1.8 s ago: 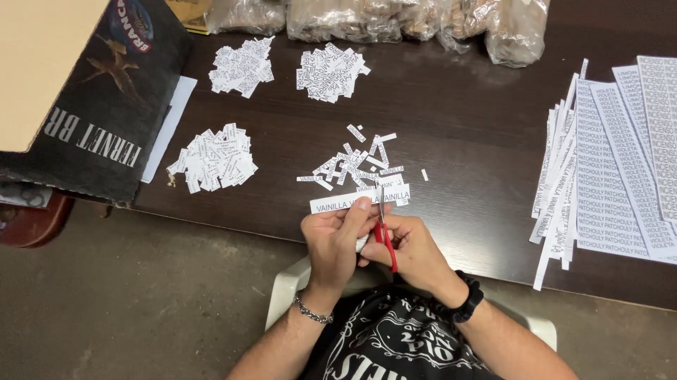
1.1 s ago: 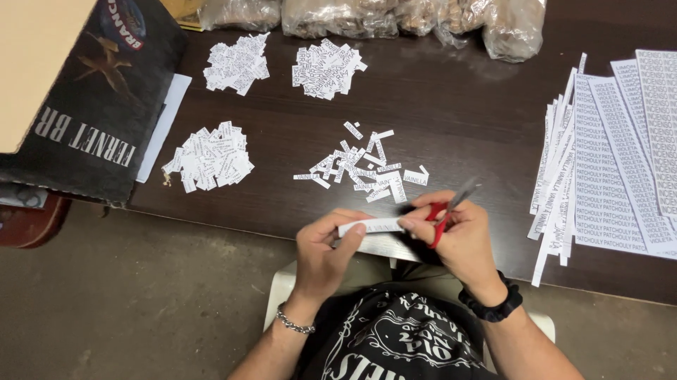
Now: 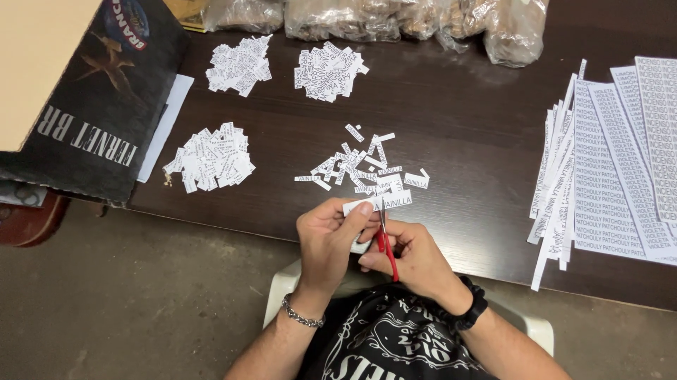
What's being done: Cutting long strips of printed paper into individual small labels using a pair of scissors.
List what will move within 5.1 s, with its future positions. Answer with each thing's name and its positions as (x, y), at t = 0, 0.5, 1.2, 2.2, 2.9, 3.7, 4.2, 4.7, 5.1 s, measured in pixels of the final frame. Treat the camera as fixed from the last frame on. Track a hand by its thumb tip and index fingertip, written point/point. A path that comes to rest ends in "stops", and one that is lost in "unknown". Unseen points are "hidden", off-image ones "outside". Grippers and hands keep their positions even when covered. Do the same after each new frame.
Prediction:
red-handled scissors: (384, 234) (401, 220) (434, 201) (392, 225) (507, 279) (602, 309) (609, 302) (531, 233) (526, 208)
printed paper strip: (376, 204) (354, 203) (382, 216) (373, 192) hidden hidden hidden hidden hidden
printed paper strip: hidden hidden hidden hidden hidden hidden (606, 181) (473, 239) (402, 223)
left hand: (374, 205)/(376, 211) (365, 202)/(363, 204) (379, 225)/(372, 199) (375, 196)/(378, 207) (428, 201)/(419, 200) (535, 247)/(555, 239) (558, 211)/(581, 215) (405, 263)/(414, 268) (318, 247)/(325, 246)
right hand: (355, 262)/(362, 255) (379, 241)/(375, 237) (396, 216)/(405, 192) (365, 248)/(368, 238) (508, 311)/(465, 292) (592, 321)/(546, 303) (571, 292)/(556, 290) (484, 226)/(480, 232) (473, 204)/(481, 204)

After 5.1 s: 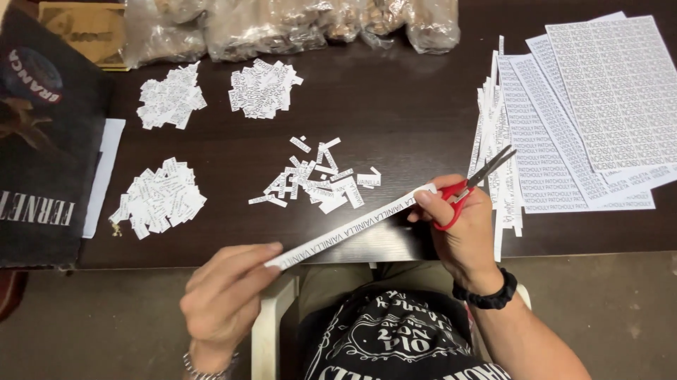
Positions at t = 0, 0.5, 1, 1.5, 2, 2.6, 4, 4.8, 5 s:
red-handled scissors: (465, 189) (438, 181) (352, 231) (361, 221) (360, 222) (379, 203) (386, 184) (343, 238) (343, 236)
printed paper strip: (351, 228) (300, 203) (268, 211) (281, 211) (279, 210) (276, 211) (295, 215) stops
left hand: (268, 271)/(277, 268) (324, 203)/(330, 209) (305, 204)/(310, 203) (314, 207)/(316, 209) (313, 208)/(315, 209) (312, 208)/(314, 207) (334, 210)/(334, 193) (321, 208)/(335, 210) (319, 210)/(335, 212)
right hand: (418, 194)/(425, 193) (391, 176)/(398, 177) (330, 267)/(327, 241) (336, 250)/(334, 233) (338, 251)/(335, 235) (348, 224)/(348, 216) (345, 200)/(353, 182) (321, 274)/(317, 252) (318, 268)/(321, 254)

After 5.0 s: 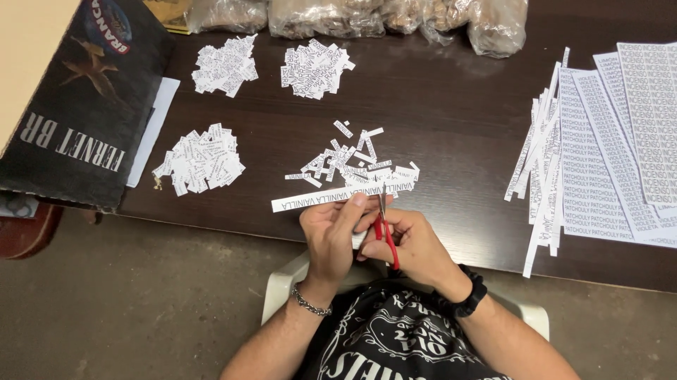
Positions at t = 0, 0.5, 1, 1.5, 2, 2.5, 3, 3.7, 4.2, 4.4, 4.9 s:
red-handled scissors: (383, 223) (389, 219) (432, 168) (436, 158) (389, 199) (385, 194) (435, 168) (389, 216) (390, 213) (390, 209) (434, 188)
printed paper strip: (342, 194) (329, 200) (349, 194) (336, 174) (360, 171) (346, 172) (362, 187) (382, 180) (383, 184) (368, 185) (377, 196)
small white paper label: hidden hidden (441, 174) (451, 135) stops
left hand: (367, 193)/(381, 197) (366, 197)/(380, 204) (367, 189)/(372, 203) (346, 167)/(350, 173) (369, 173)/(371, 179) (372, 162)/(375, 176) (394, 183)/(390, 189) (382, 183)/(384, 191) (382, 184)/(380, 195) (381, 183)/(381, 194) (381, 197)/(375, 197)
right hand: (355, 249)/(357, 237) (359, 241)/(362, 236) (386, 190)/(398, 173) (394, 184)/(413, 156) (362, 220)/(371, 213) (358, 218)/(362, 211) (390, 177)/(405, 160) (366, 243)/(370, 233) (363, 237)/(372, 234) (362, 232)/(368, 232) (389, 203)/(398, 187)

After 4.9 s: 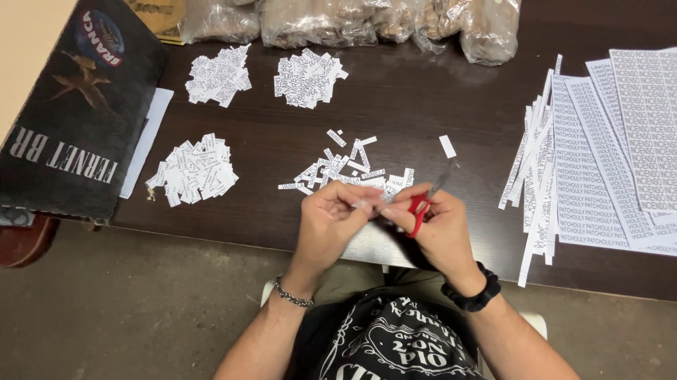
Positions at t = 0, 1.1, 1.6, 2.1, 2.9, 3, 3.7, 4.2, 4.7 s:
red-handled scissors: (427, 197) (385, 217) (447, 214) (530, 311) (474, 246) (492, 233) (463, 239) (397, 231) (412, 223)
printed paper strip: (370, 206) (363, 192) hidden hidden hidden hidden hidden hidden hidden
printed paper strip: (513, 169) (513, 169) (513, 169) (513, 169) (444, 253) (432, 255) (366, 251) (324, 195) (331, 203)
left hand: (374, 207)/(368, 207) (374, 193)/(375, 189) (377, 184)/(355, 183) (505, 272)/(516, 213) (400, 320)/(400, 317) (378, 328)/(378, 325) (401, 298)/(396, 236) (347, 183)/(353, 188) (367, 196)/(364, 206)
right hand: (382, 213)/(392, 196) (361, 243)/(368, 235) (437, 225)/(414, 227) (543, 342)/(483, 320) (434, 257)/(428, 244) (448, 239)/(443, 232) (411, 236)/(419, 239) (369, 259)/(367, 235) (387, 247)/(385, 228)

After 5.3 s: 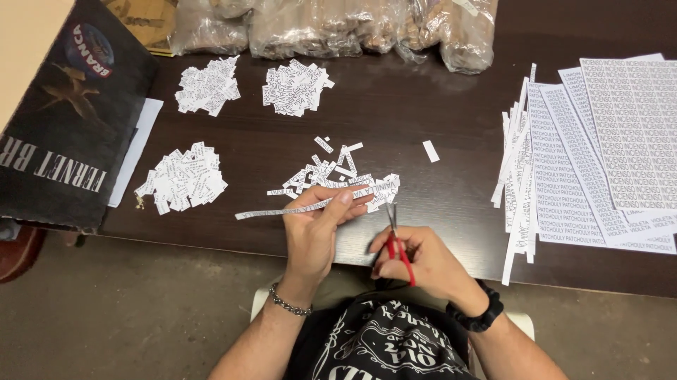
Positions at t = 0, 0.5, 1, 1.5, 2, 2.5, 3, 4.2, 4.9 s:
red-handled scissors: (394, 240) (383, 233) (430, 192) (372, 228) (388, 215) (417, 199) (368, 232) (426, 189) (371, 230)
printed paper strip: (312, 206) (336, 209) (335, 203) (322, 200) (325, 203) (322, 190) (349, 200) (359, 202) (358, 199)
left hand: (349, 193)/(350, 201) (367, 199)/(368, 206) (359, 199)/(359, 207) (350, 191)/(354, 197) (353, 193)/(355, 199) (323, 189)/(329, 195) (354, 195)/(356, 205) (340, 199)/(347, 204) (350, 197)/(353, 206)
right hand: (373, 274)/(368, 251) (359, 261)/(360, 252) (388, 201)/(400, 187) (350, 256)/(349, 237) (352, 232)/(355, 222) (384, 211)/(386, 202) (342, 256)/(348, 249) (382, 196)/(394, 185) (342, 254)/(351, 250)

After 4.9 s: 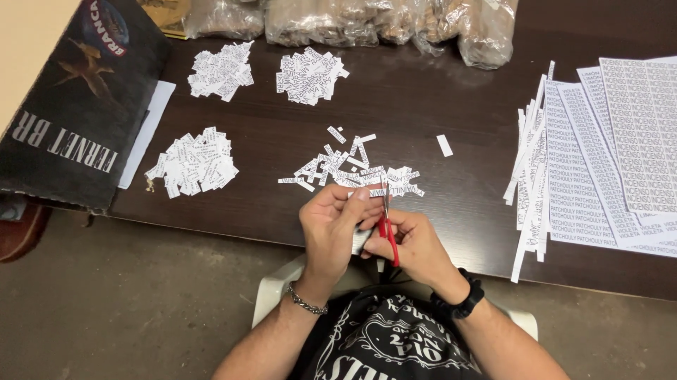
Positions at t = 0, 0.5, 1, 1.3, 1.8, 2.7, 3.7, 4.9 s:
red-handled scissors: (386, 223) (384, 217) (496, 233) (535, 265) (534, 253) (571, 310) (500, 205) (368, 221)
printed paper strip: hidden hidden hidden hidden hidden hidden (394, 222) (313, 192)
small white paper label: (444, 145) (444, 145) (444, 145) (444, 145) (425, 227) hidden hidden hidden
left hand: (367, 188)/(369, 197) (363, 185)/(365, 195) (411, 204)/(404, 194) (469, 247)/(468, 182) (415, 224)/(411, 210) (505, 183)/(548, 177) (313, 241)/(289, 213) (360, 183)/(364, 196)
right hand: (355, 245)/(365, 242) (360, 241)/(363, 240) (522, 246)/(454, 253) (560, 293)/(490, 288) (553, 272)/(489, 274) (577, 318)/(524, 322) (450, 204)/(465, 196) (339, 243)/(345, 239)

